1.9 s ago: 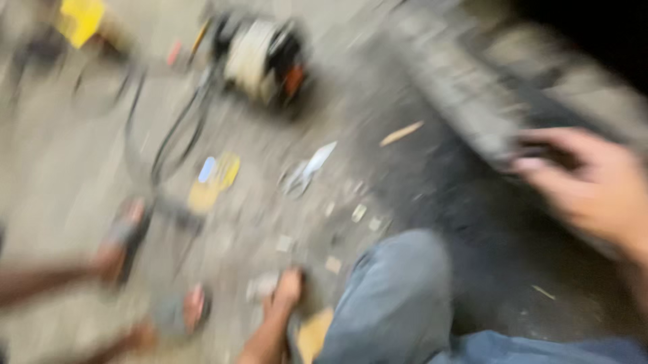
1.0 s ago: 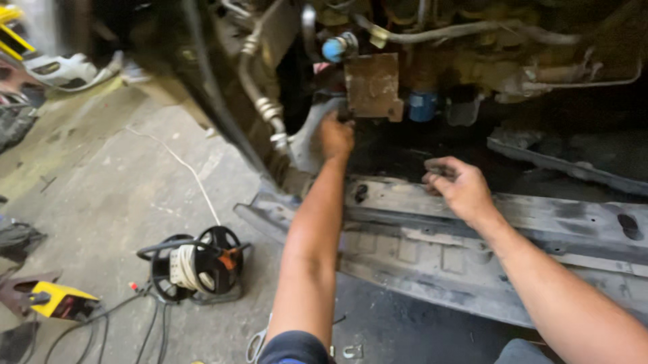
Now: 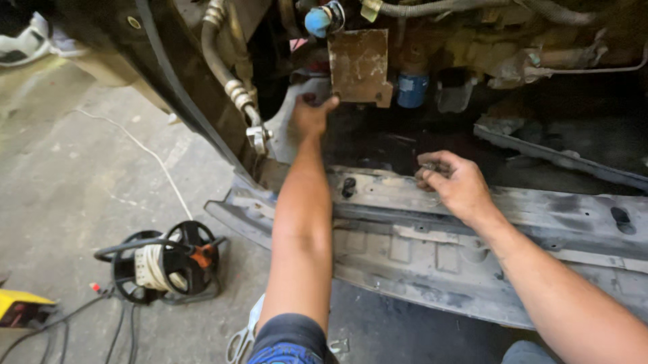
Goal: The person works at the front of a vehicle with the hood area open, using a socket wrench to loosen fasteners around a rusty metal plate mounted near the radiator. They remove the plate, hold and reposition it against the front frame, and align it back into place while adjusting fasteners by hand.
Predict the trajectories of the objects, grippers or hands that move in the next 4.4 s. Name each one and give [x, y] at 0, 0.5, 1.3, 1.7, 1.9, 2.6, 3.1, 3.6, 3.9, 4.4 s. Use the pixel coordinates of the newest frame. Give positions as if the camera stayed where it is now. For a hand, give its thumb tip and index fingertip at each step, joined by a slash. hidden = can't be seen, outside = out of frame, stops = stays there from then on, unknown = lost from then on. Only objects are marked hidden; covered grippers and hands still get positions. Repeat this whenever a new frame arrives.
small steel bolt: [429, 167] [425, 171] [441, 139] [468, 131] [474, 130] hidden hidden hidden hidden hidden
left hand: [344, 99]/[307, 89] [356, 145]/[338, 137] [335, 92]/[331, 93] [330, 87]/[327, 100] [304, 81]/[314, 85] [311, 74]/[319, 85] [294, 66]/[315, 84] [277, 69]/[299, 93] [280, 72]/[302, 95] [283, 77]/[303, 98]
right hand: [424, 172]/[419, 161] [419, 179]/[415, 166] [448, 149]/[443, 125] [475, 137]/[463, 117] [484, 137]/[469, 124] [346, 103]/[350, 97] [311, 84]/[319, 87] [320, 73]/[331, 86] [314, 76]/[330, 86] [321, 70]/[320, 87]

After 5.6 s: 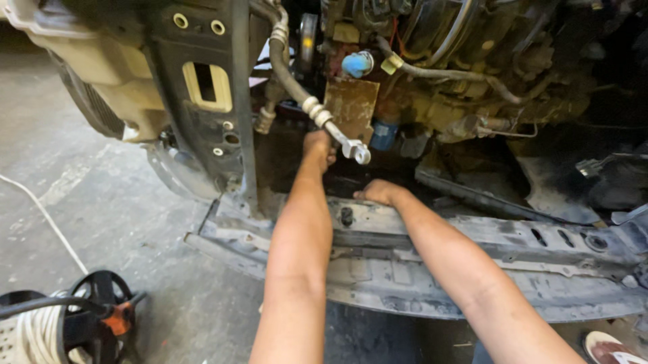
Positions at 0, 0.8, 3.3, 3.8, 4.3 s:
left hand: [332, 123]/[339, 131] [334, 129]/[330, 133] outside outside [436, 284]/[428, 274]

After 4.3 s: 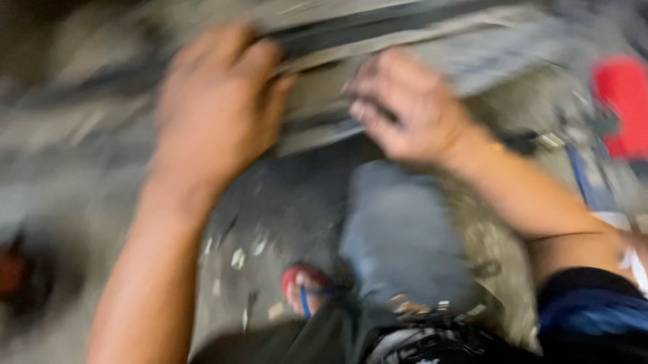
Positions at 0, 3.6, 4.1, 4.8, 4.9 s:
left hand: [285, 84]/[268, 73] [432, 20]/outside outside outside outside
right hand: [373, 111]/[374, 95] outside outside outside outside

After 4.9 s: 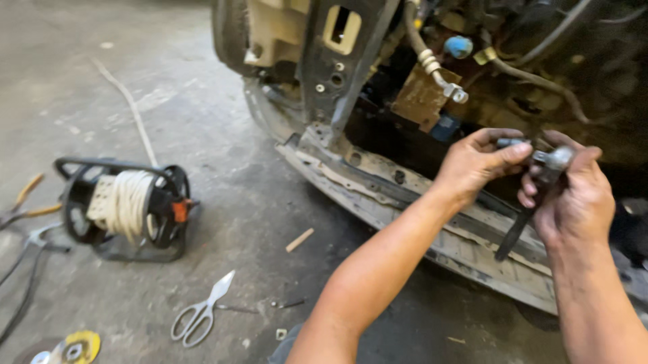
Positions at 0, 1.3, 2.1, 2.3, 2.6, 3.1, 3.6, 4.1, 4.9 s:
ratchet wrench: [535, 200] [435, 148] [400, 125] [400, 116] [394, 117] [384, 138] [409, 126] [407, 129] [406, 133]
metal wrench socket: [512, 145] [402, 111] hidden hidden hidden hidden hidden hidden hidden
left hand: [522, 149]/[522, 134] [395, 98]/[402, 108] [383, 108]/[386, 114] [395, 105]/[391, 110] [397, 104]/[390, 101] [397, 106]/[387, 102] [397, 106]/[388, 99] [399, 115]/[388, 101] [398, 119]/[386, 105]
right hand: [594, 147]/[551, 143] [433, 118]/[419, 103] [395, 126]/[399, 115] [395, 121]/[398, 112] [388, 117]/[394, 113] [368, 160]/[370, 154] [419, 143]/[420, 148] [415, 149]/[417, 155] [415, 151]/[420, 156]

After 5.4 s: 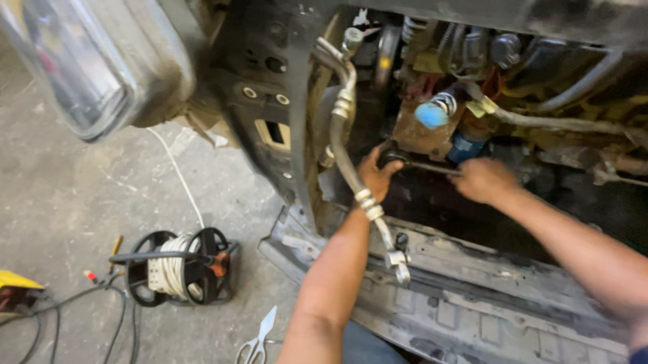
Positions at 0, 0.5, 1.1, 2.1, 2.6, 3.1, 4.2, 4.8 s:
ratchet wrench: [427, 166] [393, 178] [388, 158] [421, 164] [394, 180] [387, 162] [421, 166] [424, 170]
right hand: [451, 183]/[462, 183] [382, 203]/[374, 195] [360, 201]/[361, 193] [445, 179]/[456, 176] [388, 197]/[398, 197] [350, 197]/[353, 197] [437, 180]/[451, 183] [441, 186]/[456, 187]

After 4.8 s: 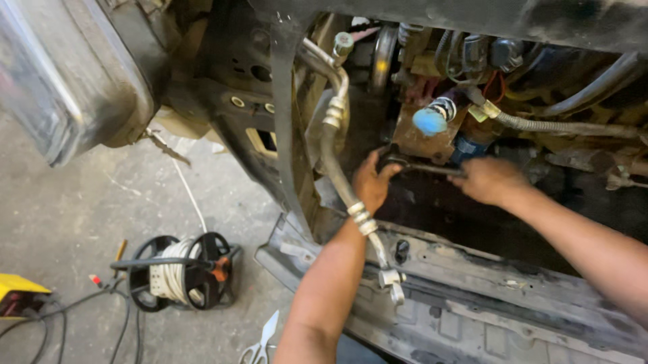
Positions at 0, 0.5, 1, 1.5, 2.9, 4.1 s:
ratchet wrench: [430, 168] [387, 173] [386, 164] [417, 167] [420, 179] [404, 184]
right hand: [448, 185]/[464, 186] [368, 201]/[371, 202] [356, 196]/[356, 195] [436, 181]/[453, 180] [432, 200]/[451, 206] [404, 205]/[421, 205]

